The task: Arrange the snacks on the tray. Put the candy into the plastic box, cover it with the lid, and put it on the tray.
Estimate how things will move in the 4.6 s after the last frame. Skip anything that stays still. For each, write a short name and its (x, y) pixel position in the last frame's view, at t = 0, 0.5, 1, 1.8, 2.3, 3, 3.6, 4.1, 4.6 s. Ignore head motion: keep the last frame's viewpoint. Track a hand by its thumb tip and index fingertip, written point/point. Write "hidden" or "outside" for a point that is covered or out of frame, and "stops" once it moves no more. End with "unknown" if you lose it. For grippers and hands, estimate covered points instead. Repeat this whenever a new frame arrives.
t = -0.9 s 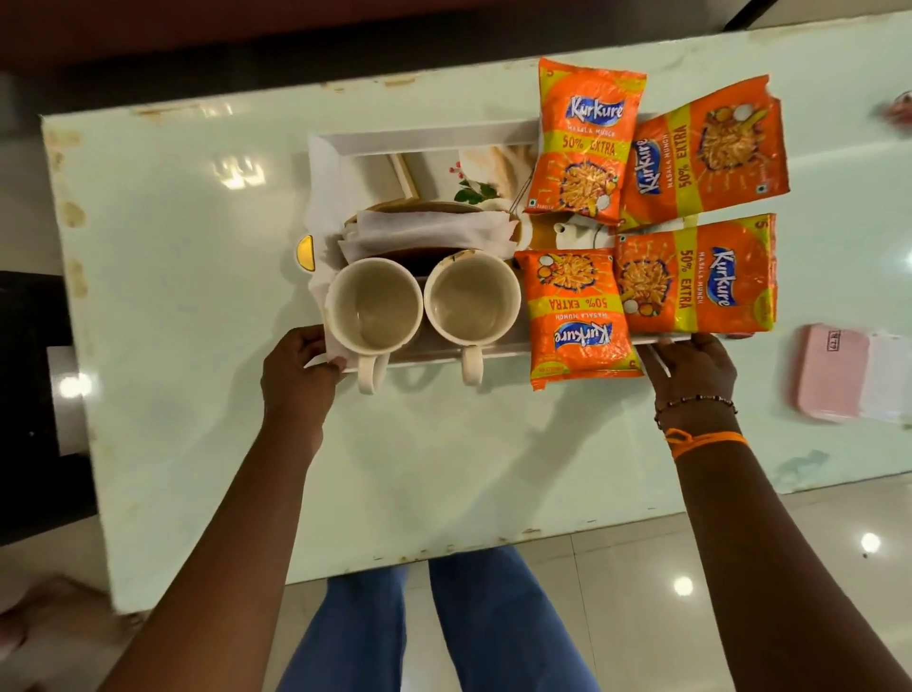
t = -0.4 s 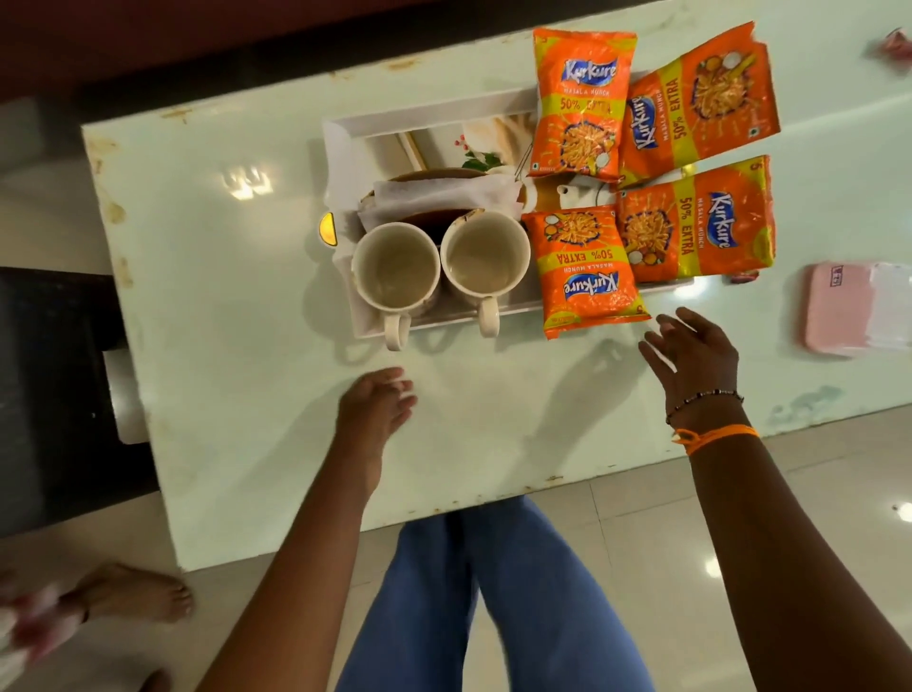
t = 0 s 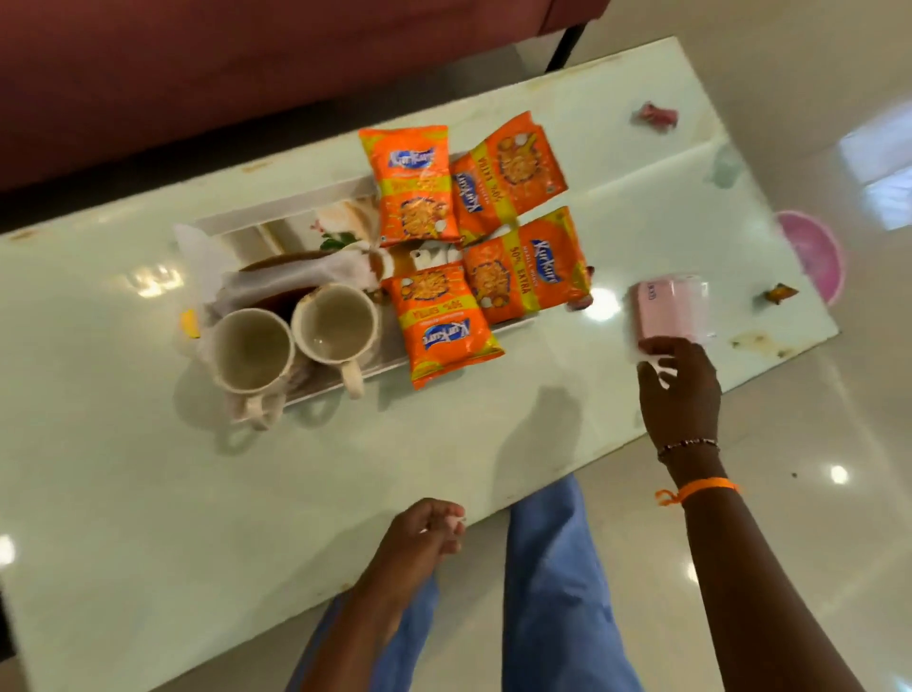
clear plastic box: (687, 310) (686, 301) (705, 281) (624, 386) (666, 324) (737, 273) (700, 230) (669, 195) (673, 224)
pink lid: (654, 314) (657, 312) (697, 267) (677, 313) stops
red wrapped candy: (584, 290) (584, 290) (584, 290) (584, 290) (690, 277) (738, 274) (702, 232) (672, 198) (678, 225)
gold and blue wrapped candy: (778, 294) (778, 294) (778, 294) (778, 294) (778, 294) (759, 299) (692, 232) (659, 201) (665, 228)
red wrapped candy: (657, 116) (657, 116) (657, 116) (657, 116) (657, 116) (657, 116) (657, 116) (645, 118) (695, 207)
left hand: (450, 522)/(466, 518) (604, 384)/(620, 378) (720, 268)/(662, 273) (632, 406)/(581, 351) (675, 371)/(646, 300) (736, 319)/(710, 253) (711, 266)/(684, 205) (678, 237)/(644, 176) (691, 258)/(658, 204)
right hand: (644, 369)/(644, 345) (661, 308)/(698, 253) (735, 263)/(732, 254) (607, 284)/(594, 261) (687, 276)/(704, 258) (767, 305)/(751, 289) (717, 215)/(703, 203) (661, 159)/(651, 115) (692, 198)/(709, 185)

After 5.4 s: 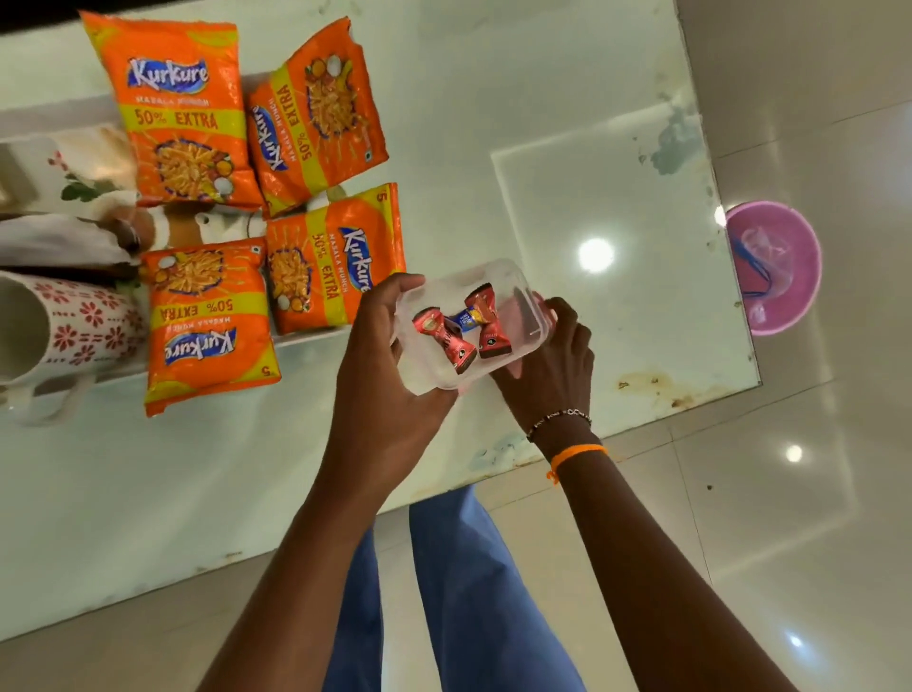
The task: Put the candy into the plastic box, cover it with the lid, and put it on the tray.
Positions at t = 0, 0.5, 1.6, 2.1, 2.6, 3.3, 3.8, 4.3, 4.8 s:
clear plastic box: (469, 325) (247, 375) (11, 575) outside outside outside hidden hidden hidden
pink lid: (524, 337) (460, 328) outside outside outside outside (1, 470) outside outside
red wrapped candy: (487, 320) (280, 373) hidden hidden hidden hidden hidden hidden hidden
gold and blue wrapped candy: (465, 320) (234, 387) hidden hidden hidden hidden hidden hidden hidden
red wrapped candy: (445, 338) (225, 400) hidden hidden hidden hidden hidden hidden hidden
left hand: (481, 373)/(433, 284) (276, 440)/(182, 338) outside (41, 569)/outside outside outside outside outside outside
right hand: (484, 355)/(527, 296) (467, 319)/(496, 276) outside/(13, 441) outside/(90, 481) outside outside (25, 441)/(74, 388) outside (42, 161)/(23, 136)

